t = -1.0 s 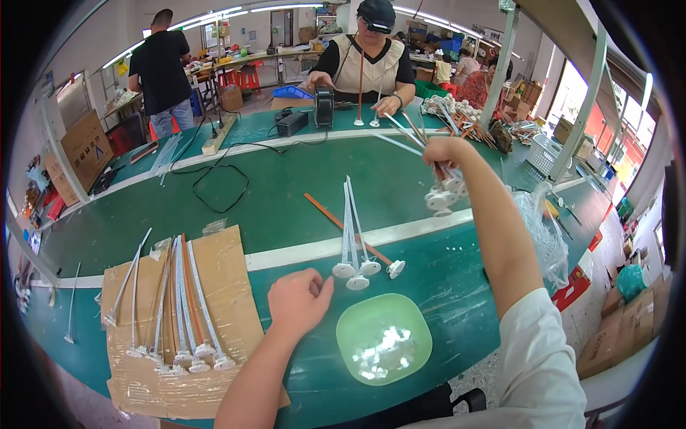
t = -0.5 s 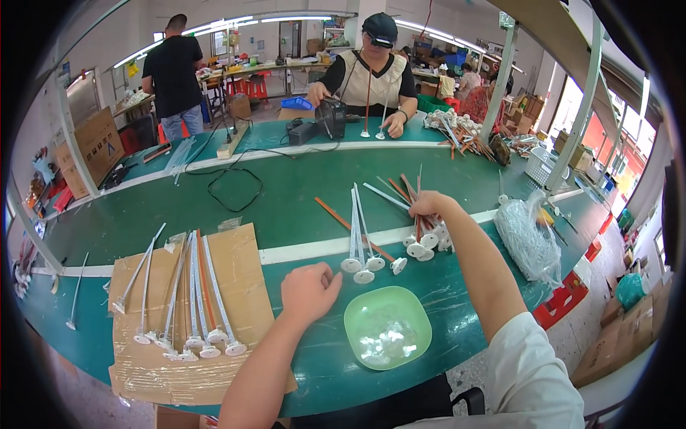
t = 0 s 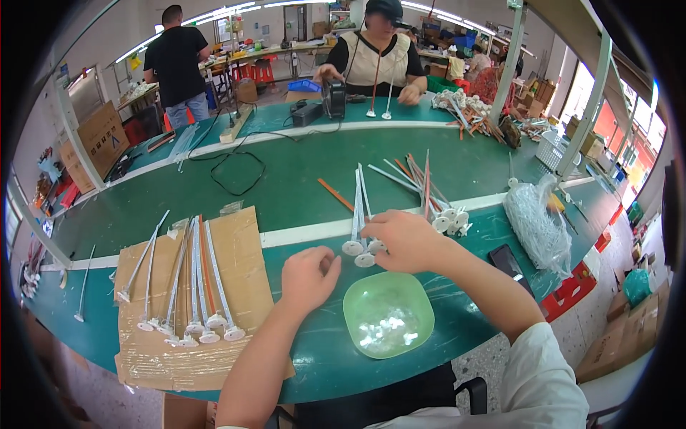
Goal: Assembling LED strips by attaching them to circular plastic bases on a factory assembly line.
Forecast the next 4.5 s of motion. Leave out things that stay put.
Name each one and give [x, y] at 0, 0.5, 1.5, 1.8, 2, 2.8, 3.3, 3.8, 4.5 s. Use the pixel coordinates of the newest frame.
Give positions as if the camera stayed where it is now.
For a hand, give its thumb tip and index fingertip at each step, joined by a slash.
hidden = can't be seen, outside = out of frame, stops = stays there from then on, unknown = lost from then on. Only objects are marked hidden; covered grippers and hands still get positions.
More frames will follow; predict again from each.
white LED strip with round white base: [360, 217] [360, 222] [334, 215] [330, 217] [333, 214] [324, 223] [332, 219] [341, 249] [346, 245]
left hand: [336, 262]/[331, 260] [342, 274]/[352, 247] [372, 318]/[374, 287] [377, 317]/[377, 288] [372, 314]/[372, 287] [370, 317]/[366, 277] [360, 294]/[338, 244] [359, 298]/[354, 254] [356, 295]/[356, 254]
right hand: [382, 253]/[369, 236] [372, 266]/[366, 249] [383, 301]/[385, 291] [381, 305]/[387, 297] [385, 300]/[385, 292] [381, 321]/[377, 311] [380, 321]/[374, 315] [387, 292]/[385, 281] [387, 295]/[389, 290]

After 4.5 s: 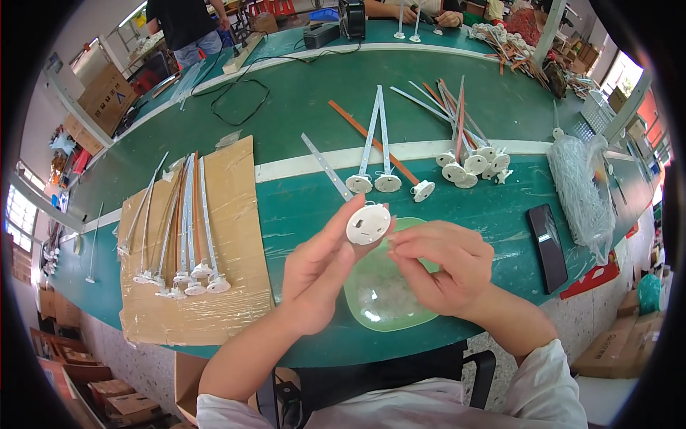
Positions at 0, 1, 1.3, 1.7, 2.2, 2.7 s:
white LED strip with round white base: [338, 182] [324, 205] [321, 202] [317, 205] [316, 213] [304, 168]
small clear plastic tab: [390, 245] [388, 258] hidden hidden hidden hidden
left hand: [353, 251]/[360, 193] [367, 266]/[376, 218] [364, 261]/[371, 215] [368, 268]/[381, 227] [365, 262]/[368, 219] [341, 236]/[341, 201]
right hand: [397, 253]/[398, 248] [391, 263]/[400, 255] [389, 260]/[393, 253] [397, 258]/[402, 253] [390, 251]/[393, 248] [394, 241]/[379, 227]

